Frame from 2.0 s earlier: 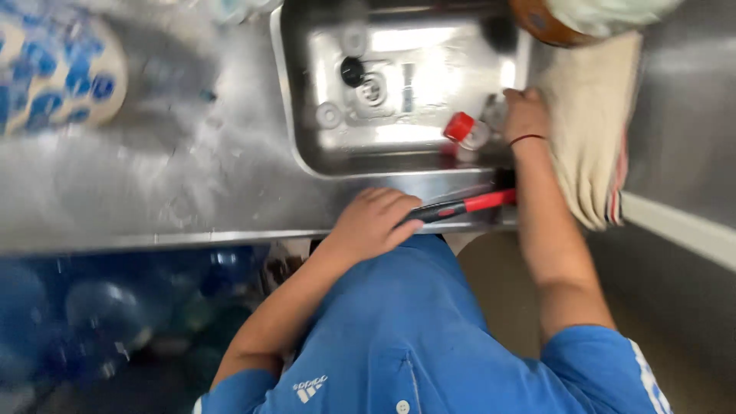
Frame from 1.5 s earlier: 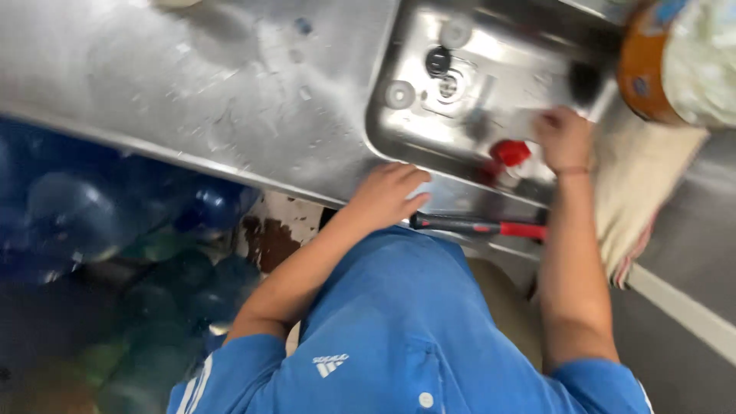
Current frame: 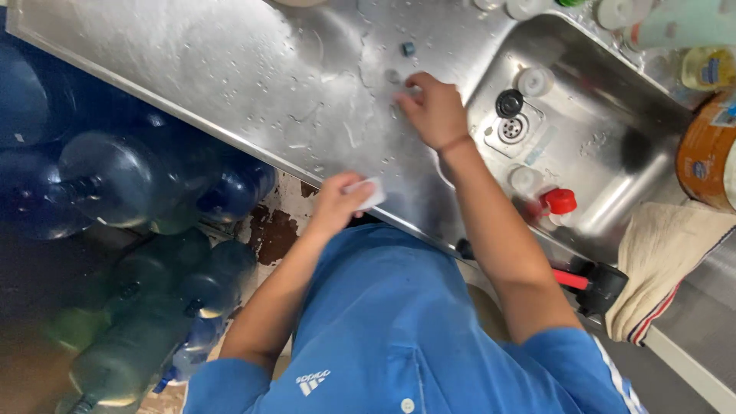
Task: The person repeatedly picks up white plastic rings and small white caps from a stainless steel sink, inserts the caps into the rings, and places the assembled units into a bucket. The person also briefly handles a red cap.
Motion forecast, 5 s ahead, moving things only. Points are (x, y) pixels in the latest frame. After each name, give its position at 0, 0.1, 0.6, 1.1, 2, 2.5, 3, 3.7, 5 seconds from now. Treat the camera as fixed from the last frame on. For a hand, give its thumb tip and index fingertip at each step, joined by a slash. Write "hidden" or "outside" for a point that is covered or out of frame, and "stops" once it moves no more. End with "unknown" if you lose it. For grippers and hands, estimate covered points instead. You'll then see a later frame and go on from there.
white plastic ring: (367, 193) (335, 184) (345, 123) (375, 130) (489, 219) (509, 232) (495, 224) (512, 232) (498, 233)
small translucent white cap: (393, 77) (394, 86) (400, 134) (422, 167) hidden hidden hidden hidden hidden
left hand: (375, 185)/(370, 194) (338, 176)/(338, 185) (341, 92)/(358, 119) (375, 97)/(386, 124) (492, 240)/(492, 188) (516, 240)/(507, 221) (504, 228)/(492, 212) (522, 237)/(510, 221) (503, 233)/(497, 221)
right hand: (399, 94)/(411, 82) (378, 85)/(402, 76) (401, 136)/(395, 121) (425, 170)/(426, 152) (599, 231)/(605, 231) unknown

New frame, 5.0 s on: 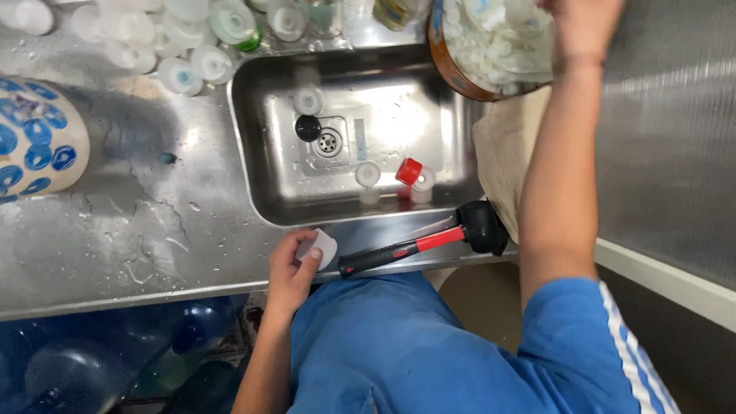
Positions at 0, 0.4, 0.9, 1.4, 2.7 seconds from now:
white plastic ring: (320, 248) (310, 230) (227, 256) (139, 256) hidden
left hand: (318, 248)/(317, 237) (294, 216)/(319, 221) (227, 229)/(246, 239) (153, 263)/(121, 257) (165, 272)/(168, 251)
right hand: outside (321, 250)/(324, 246) (214, 265)/(210, 238) (154, 272)/(152, 228) (235, 260)/(231, 250)

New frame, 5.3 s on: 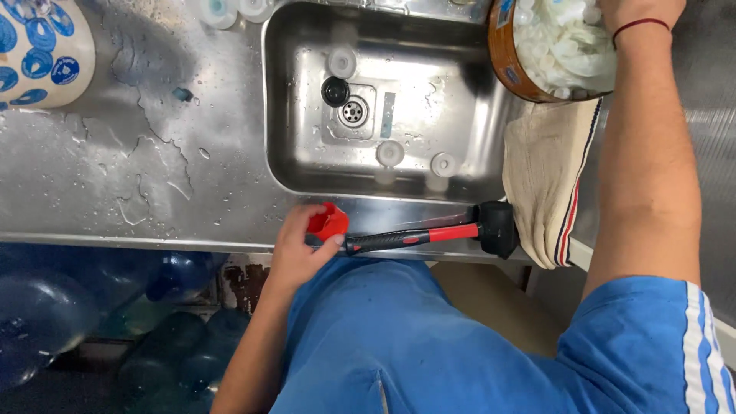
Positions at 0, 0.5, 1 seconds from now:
red plastic cap: (328, 222) (342, 214) (366, 213)
left hand: (342, 237)/(325, 208) (349, 230)/(338, 204) (368, 229)/(358, 204)

